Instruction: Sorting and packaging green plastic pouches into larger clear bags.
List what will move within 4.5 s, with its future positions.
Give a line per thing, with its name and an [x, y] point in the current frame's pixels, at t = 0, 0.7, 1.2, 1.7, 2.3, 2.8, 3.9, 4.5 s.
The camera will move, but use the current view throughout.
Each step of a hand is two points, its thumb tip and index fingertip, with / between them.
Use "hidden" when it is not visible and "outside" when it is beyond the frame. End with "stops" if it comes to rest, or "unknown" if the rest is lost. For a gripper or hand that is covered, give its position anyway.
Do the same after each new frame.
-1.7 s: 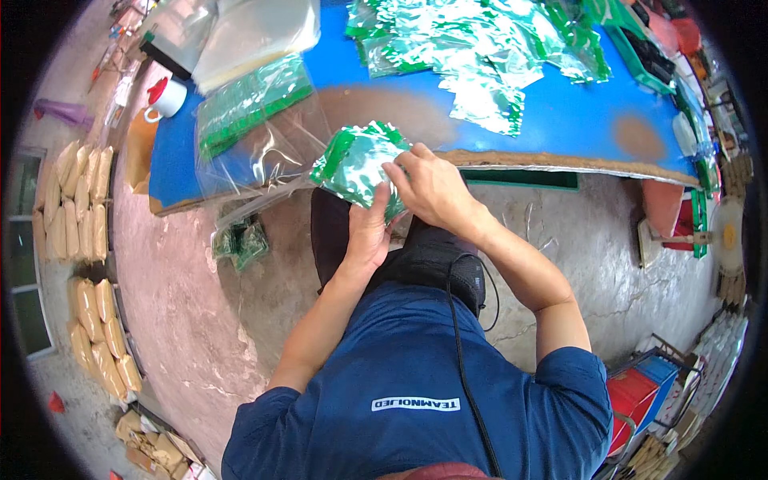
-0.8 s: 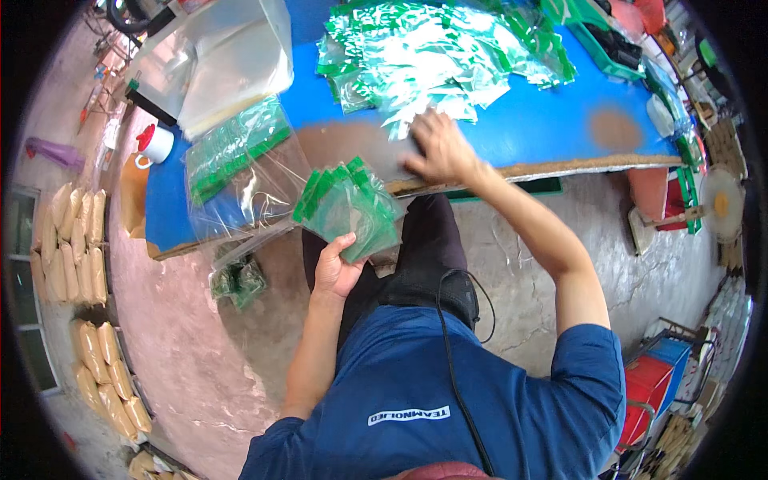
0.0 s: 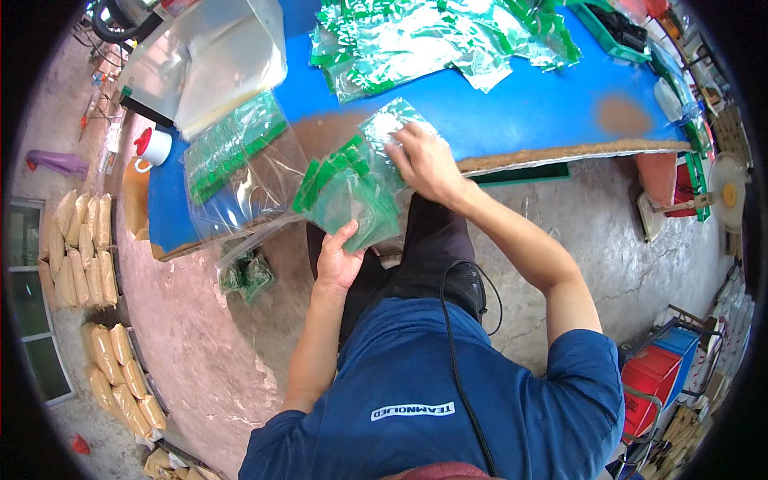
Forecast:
stack of green and clear pouches: [348, 198] [361, 193] [349, 193] [344, 205] [365, 191] [379, 181] [339, 203] [355, 199]
left hand: [350, 224]/[351, 206] [356, 227]/[359, 204] [345, 221]/[349, 202] [350, 228]/[348, 208] [364, 224]/[367, 203] [379, 210]/[380, 194] [348, 233]/[349, 208] [353, 233]/[355, 209]
right hand: [391, 156]/[392, 147] [428, 48]/[446, 26] [386, 108]/[399, 70] [375, 172]/[372, 164] [425, 170]/[432, 135] [435, 165]/[434, 142] [363, 116]/[365, 93] [407, 80]/[376, 54]

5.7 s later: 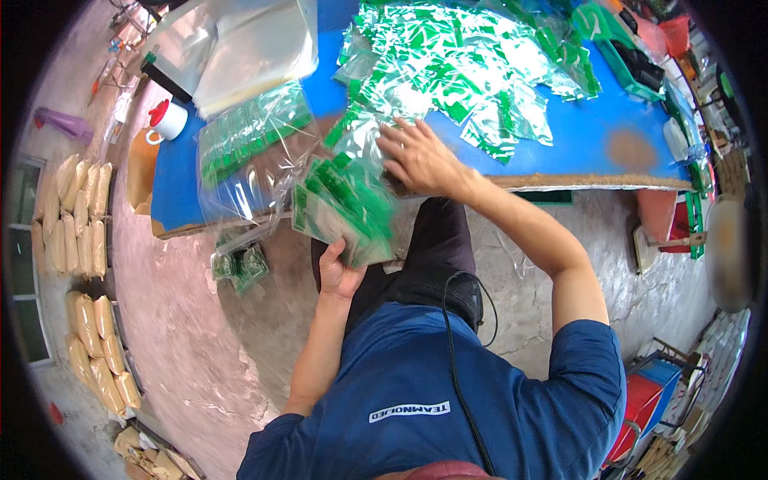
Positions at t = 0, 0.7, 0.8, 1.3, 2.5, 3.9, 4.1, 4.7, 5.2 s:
stack of green and clear pouches: [344, 210] [350, 200] [353, 205] [352, 204] [370, 209] [352, 213] [367, 212] [396, 125] [387, 137]
left hand: [344, 240]/[350, 216] [351, 230]/[355, 207] [351, 236]/[355, 211] [350, 233]/[356, 211] [356, 245]/[370, 219] [338, 251]/[353, 226] [346, 247]/[362, 224] [404, 159]/[381, 107] [402, 154]/[356, 93]
right hand: [391, 160]/[385, 135] [392, 137]/[386, 114] [387, 139]/[386, 111] [415, 154]/[431, 112] [434, 149]/[442, 138] [431, 192]/[418, 165] [467, 145]/[457, 126] [400, 166]/[418, 112] [399, 171]/[406, 112]

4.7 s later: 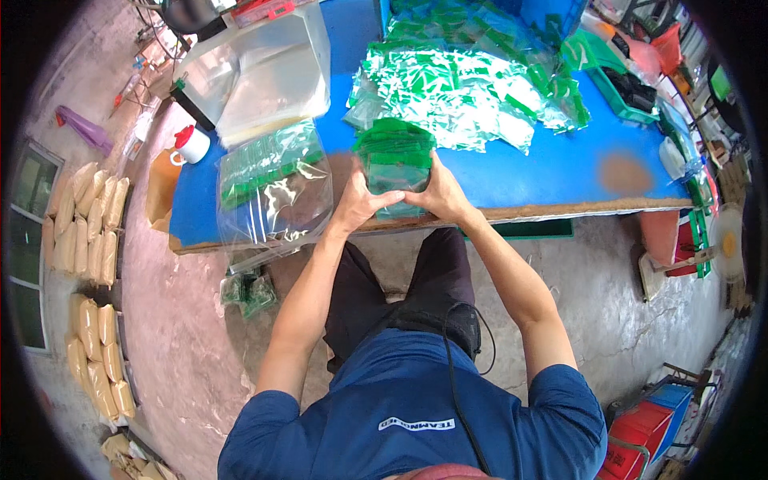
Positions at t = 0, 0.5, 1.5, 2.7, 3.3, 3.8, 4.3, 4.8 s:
stack of green and clear pouches: [395, 161] [386, 171] [398, 160] [332, 188] [382, 238] [420, 169] [361, 232] [323, 157]
large clear bag with green pouches: [274, 186] [274, 186] [274, 186] [274, 186] [274, 186] [274, 186] [278, 182] [318, 186]
left hand: [401, 191]/[381, 144] [399, 186]/[359, 131] [405, 201]/[377, 150] [308, 192]/[348, 171] [372, 241]/[340, 192] [240, 243]/[239, 215] [271, 206]/[268, 196] [364, 182]/[350, 168]
right hand: [398, 198]/[415, 149] [398, 203]/[404, 148] [401, 206]/[413, 144] [396, 189]/[339, 239] [387, 262]/[405, 196] [422, 191]/[466, 147] [372, 229]/[366, 201] [326, 169]/[320, 166]

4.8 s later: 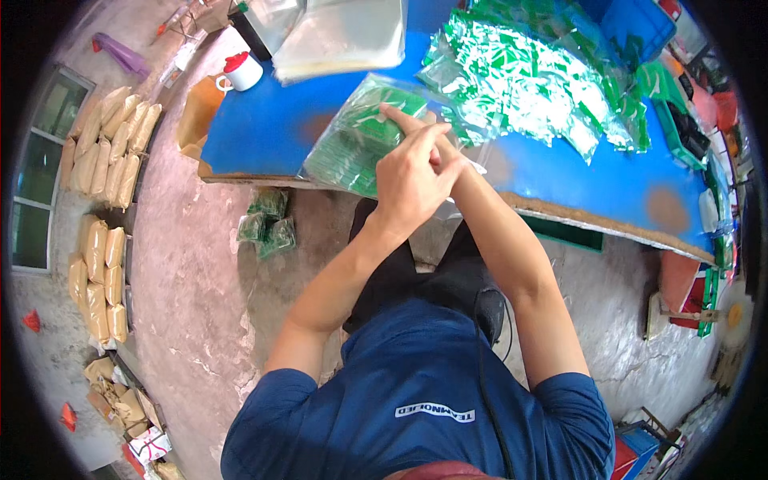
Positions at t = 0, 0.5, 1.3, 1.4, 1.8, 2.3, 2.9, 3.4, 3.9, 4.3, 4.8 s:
large clear bag with green pouches: [378, 142] [364, 144] [380, 143] [387, 145] [341, 156] [299, 143] stops
left hand: [433, 147]/[420, 130] [310, 110]/[323, 107] [387, 146]/[382, 109] [397, 154]/[395, 114] [323, 166]/[336, 128] [413, 228]/[422, 206] [418, 200]/[428, 202] [430, 214]/[434, 210] [424, 214]/[424, 203] [430, 213]/[432, 201] [435, 210]/[437, 199]
right hand: [386, 126]/[378, 123] [375, 123]/[410, 115] [478, 157]/[477, 143] [504, 117]/[519, 95] [465, 117]/[495, 92] [469, 92]/[490, 92] [441, 205]/[449, 168] [490, 176]/[494, 152] [477, 180]/[483, 156] [487, 165]/[488, 143] [469, 193]/[465, 183]

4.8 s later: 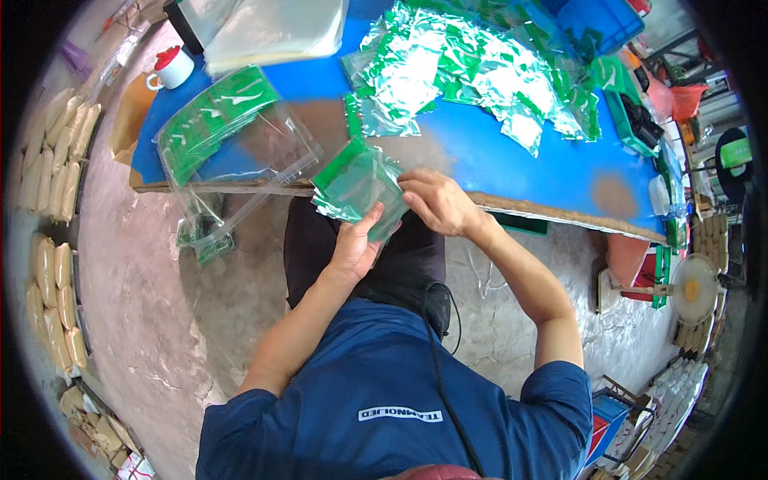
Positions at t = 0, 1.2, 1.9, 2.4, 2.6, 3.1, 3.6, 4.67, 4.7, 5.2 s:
stack of green and clear pouches: [359, 187] [333, 195] [374, 242] [307, 193] [329, 186] [332, 184] [307, 194] [317, 210] [320, 203] [333, 195]
left hand: [375, 204]/[377, 192] [342, 217]/[342, 199] [358, 241]/[358, 220] [319, 218]/[314, 199] [334, 212]/[332, 195] [340, 214]/[341, 194] [319, 221]/[319, 198] [320, 242]/[322, 212] [321, 239]/[323, 209] [335, 230]/[335, 199]
right hand: [411, 186]/[407, 176] [385, 189]/[380, 172] [408, 184]/[407, 174] [368, 177]/[364, 163] [382, 121]/[379, 108] [358, 126]/[356, 118] [342, 144]/[350, 162] [376, 140]/[397, 110] [378, 147]/[399, 114] [380, 117]/[393, 97]

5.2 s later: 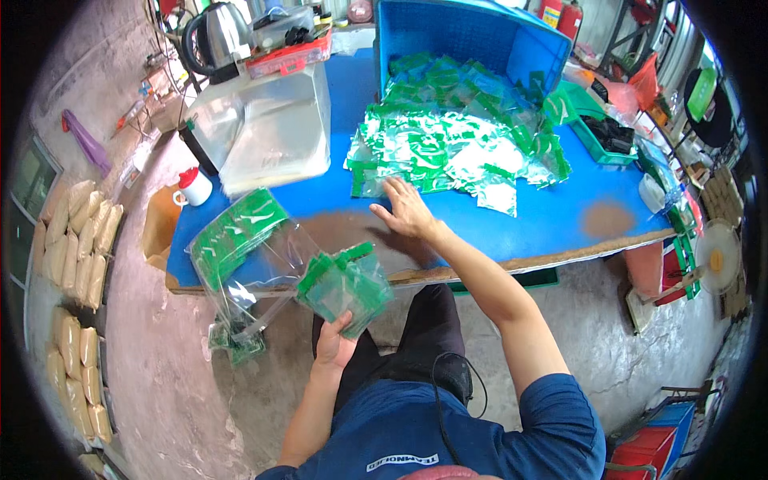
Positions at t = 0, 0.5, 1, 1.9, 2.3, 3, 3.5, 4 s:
stack of green and clear pouches: [344, 287] [339, 282] [366, 278] [365, 286] [360, 287] [337, 291] [358, 283] [336, 290]
left hand: [349, 316]/[347, 291] [345, 305]/[346, 287] [363, 307]/[366, 288] [363, 306]/[367, 287] [359, 307]/[367, 291] [342, 317]/[341, 295] [354, 310]/[356, 290] [326, 318]/[327, 290]
right hand: [372, 215]/[381, 195] [395, 262]/[395, 250] [428, 220]/[428, 208] [436, 192]/[458, 182] [432, 274]/[430, 244] [400, 254]/[402, 209] [416, 218]/[424, 220] [395, 276]/[399, 259]

